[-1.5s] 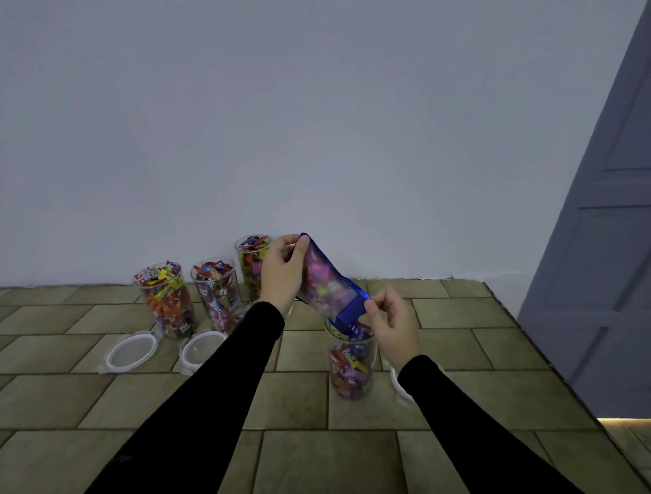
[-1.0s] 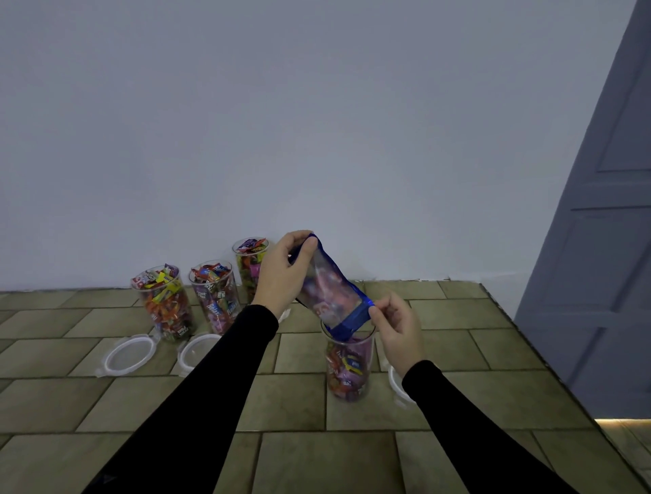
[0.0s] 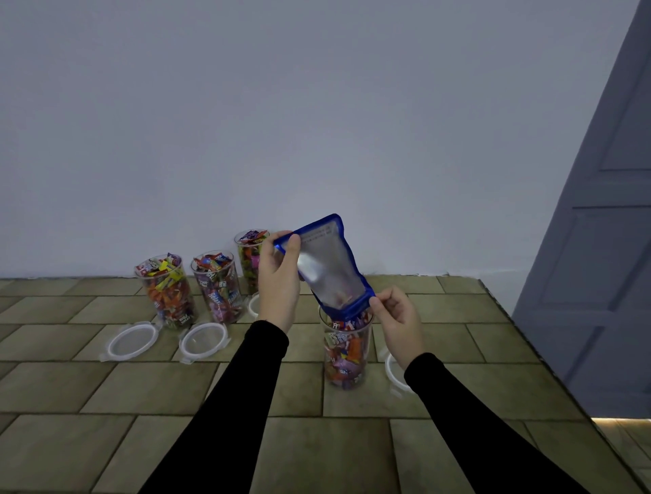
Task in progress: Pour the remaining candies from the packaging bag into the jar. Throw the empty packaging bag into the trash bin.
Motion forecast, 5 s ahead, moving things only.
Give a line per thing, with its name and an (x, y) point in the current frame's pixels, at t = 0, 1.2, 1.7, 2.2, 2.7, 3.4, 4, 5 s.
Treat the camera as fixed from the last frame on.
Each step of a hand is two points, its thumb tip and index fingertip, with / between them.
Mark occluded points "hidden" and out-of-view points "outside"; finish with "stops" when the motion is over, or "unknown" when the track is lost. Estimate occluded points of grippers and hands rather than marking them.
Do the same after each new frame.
blue-edged clear candy bag: (329, 265) (331, 255) (324, 258) (314, 263) (288, 250) outside outside outside
left hand: (294, 237)/(296, 233) (308, 248)/(294, 239) (302, 250)/(292, 247) (291, 257)/(283, 254) (266, 245)/(258, 242) outside outside outside
right hand: (370, 299)/(371, 307) (382, 275)/(375, 273) (376, 273)/(373, 274) (369, 268)/(365, 269) (347, 248)/(343, 251) outside outside outside

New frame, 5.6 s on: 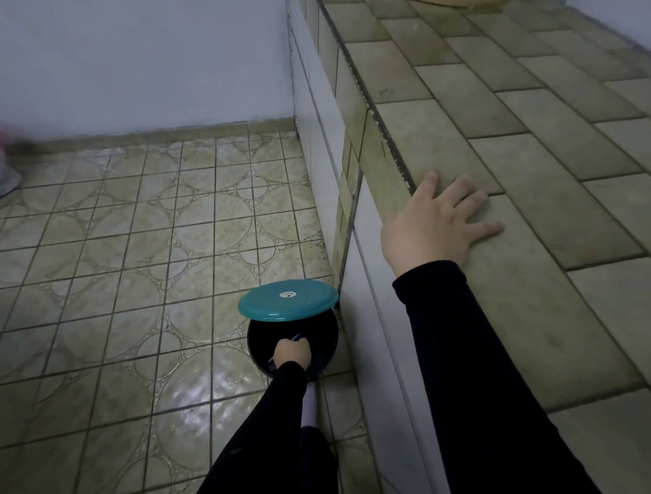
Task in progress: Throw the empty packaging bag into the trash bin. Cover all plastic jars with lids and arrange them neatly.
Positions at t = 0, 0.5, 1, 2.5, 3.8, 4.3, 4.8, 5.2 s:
blue-edged clear candy bag: (294, 340) (305, 364) (305, 364) hidden hidden hidden hidden hidden
left hand: (300, 343)/(299, 349) (304, 331)/(302, 325) (305, 309)/(307, 304) unknown

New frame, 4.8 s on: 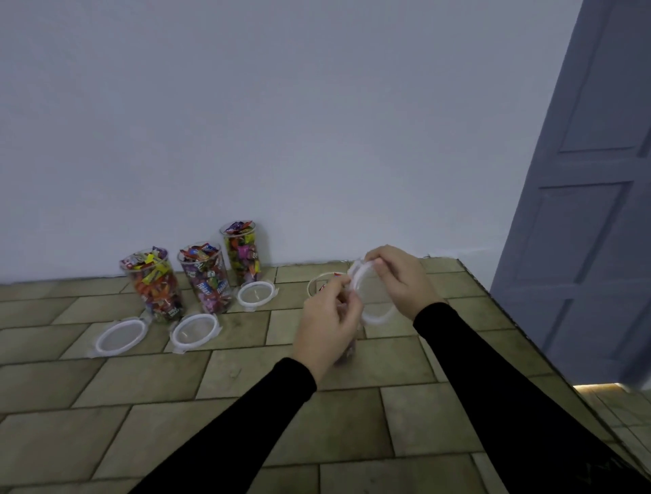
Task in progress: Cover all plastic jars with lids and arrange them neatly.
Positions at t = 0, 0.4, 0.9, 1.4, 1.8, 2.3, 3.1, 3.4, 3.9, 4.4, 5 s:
round clear plastic lid: (371, 291) (333, 280) (329, 280) (329, 284) (328, 285) (328, 284) (330, 282) (329, 284) (318, 283) (318, 283) (331, 285)
left hand: (354, 291)/(357, 285) (308, 275)/(314, 276) (348, 317)/(325, 282) (350, 317)/(325, 279) (352, 316)/(329, 279) (347, 317)/(325, 282) (348, 321)/(323, 288) (348, 323)/(326, 288) (337, 323)/(315, 287) (338, 321)/(315, 284) (223, 333)/(227, 328)
right hand: (374, 256)/(365, 263) (332, 247)/(330, 265) (337, 253)/(330, 267) (339, 259)/(333, 265) (332, 265)/(334, 266) (309, 263)/(314, 261) (321, 276)/(344, 273) (314, 275)/(311, 257) (295, 291)/(310, 266) (297, 296)/(314, 283) (217, 298)/(226, 282)

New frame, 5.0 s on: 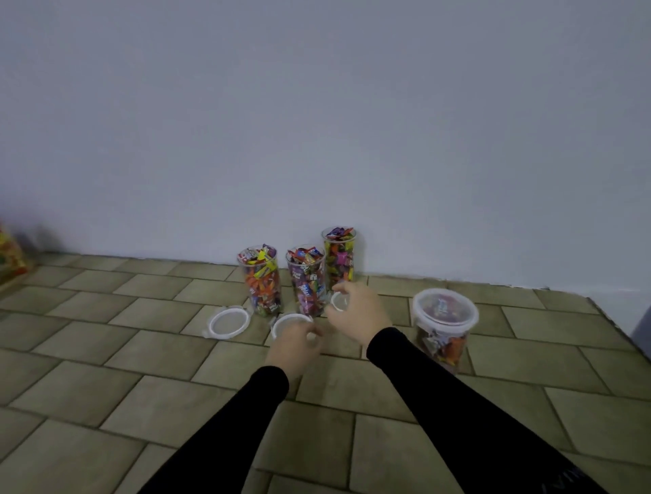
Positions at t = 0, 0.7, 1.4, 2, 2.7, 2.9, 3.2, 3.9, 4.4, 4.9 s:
clear jar of purple and red candies: (308, 281) (302, 279) (307, 306) (312, 307) (312, 309) (313, 310) (313, 305) (313, 307) (318, 303) (323, 302)
round clear plastic lid: (292, 325) (285, 326) (303, 281) (313, 280) (313, 282) (313, 283) (312, 278) (310, 278) (315, 274) (320, 276)
left hand: (322, 339)/(325, 334) (283, 337)/(280, 335) (279, 260)/(288, 266) (312, 258)/(305, 265) (316, 256)/(325, 265) (315, 259)/(323, 268) (306, 259)/(293, 265) (309, 300)/(303, 268) (310, 290)/(304, 264) (242, 315)/(248, 310)
right hand: (325, 305)/(332, 290) (286, 282)/(314, 259) (289, 311)/(315, 283) (291, 315)/(318, 287) (295, 318)/(321, 284) (295, 318)/(321, 284) (295, 317)/(321, 285) (294, 323)/(317, 286) (301, 319)/(328, 288) (258, 327)/(269, 323)

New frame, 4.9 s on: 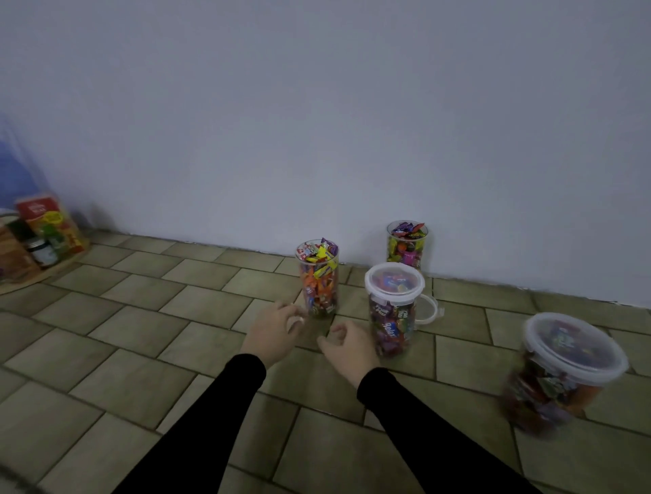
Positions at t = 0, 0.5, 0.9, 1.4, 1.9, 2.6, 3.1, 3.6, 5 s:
clear jar of orange and yellow candies: (319, 278) (306, 273) (310, 287) (313, 306) (314, 307) (313, 307) (310, 308) (312, 305) (300, 283)
round clear plastic lid: (276, 321) (274, 320) (263, 299) (316, 272) (316, 276) (311, 273) (313, 272) (309, 272) (298, 269)
left hand: (300, 320)/(305, 315) (275, 333)/(278, 324) (257, 281)/(266, 282) (298, 248)/(298, 272) (332, 261)/(334, 253) (326, 294)/(328, 265) (346, 260)/(331, 273) (293, 235)/(310, 240) (378, 232)/(371, 221)
right hand: (319, 337)/(330, 332) (293, 282)/(325, 258) (299, 299)/(328, 269) (286, 321)/(323, 282) (297, 316)/(331, 277) (297, 317)/(321, 281) (290, 319)/(316, 283) (295, 319)/(321, 289) (418, 266)/(412, 271)

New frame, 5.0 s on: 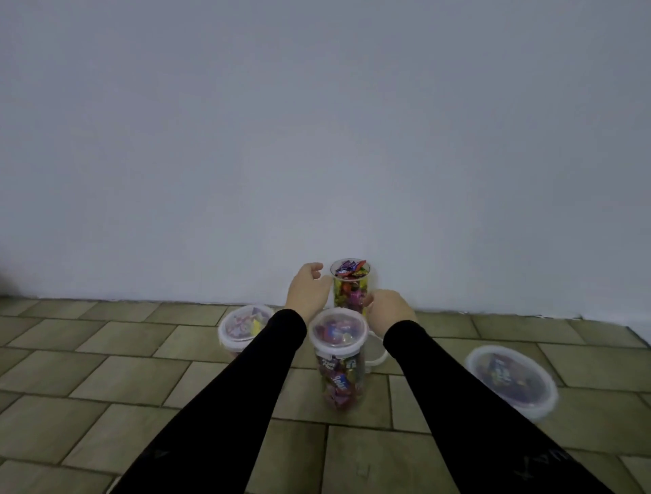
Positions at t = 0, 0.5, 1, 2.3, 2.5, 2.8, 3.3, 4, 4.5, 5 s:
round clear plastic lid: (373, 349) (375, 355) (389, 328) (355, 277) (355, 277) (355, 277) (356, 276) (353, 277) (358, 276) (357, 275)
left hand: (327, 276)/(320, 264) (358, 293)/(338, 276) (360, 298)/(340, 278) (364, 308)/(360, 280) (364, 308)/(359, 280) (366, 308)/(363, 280) (367, 308)/(360, 279) (365, 309)/(354, 281) (366, 309)/(356, 282) (367, 310)/(356, 287)
right hand: (370, 308)/(365, 312) (373, 345)/(376, 346) (386, 313)/(389, 312) (363, 260)/(368, 269) (365, 262)/(366, 265) (340, 269)/(358, 261) (340, 268)/(364, 261) (341, 267)/(332, 274) (384, 277)/(360, 267) (386, 279)/(360, 269)

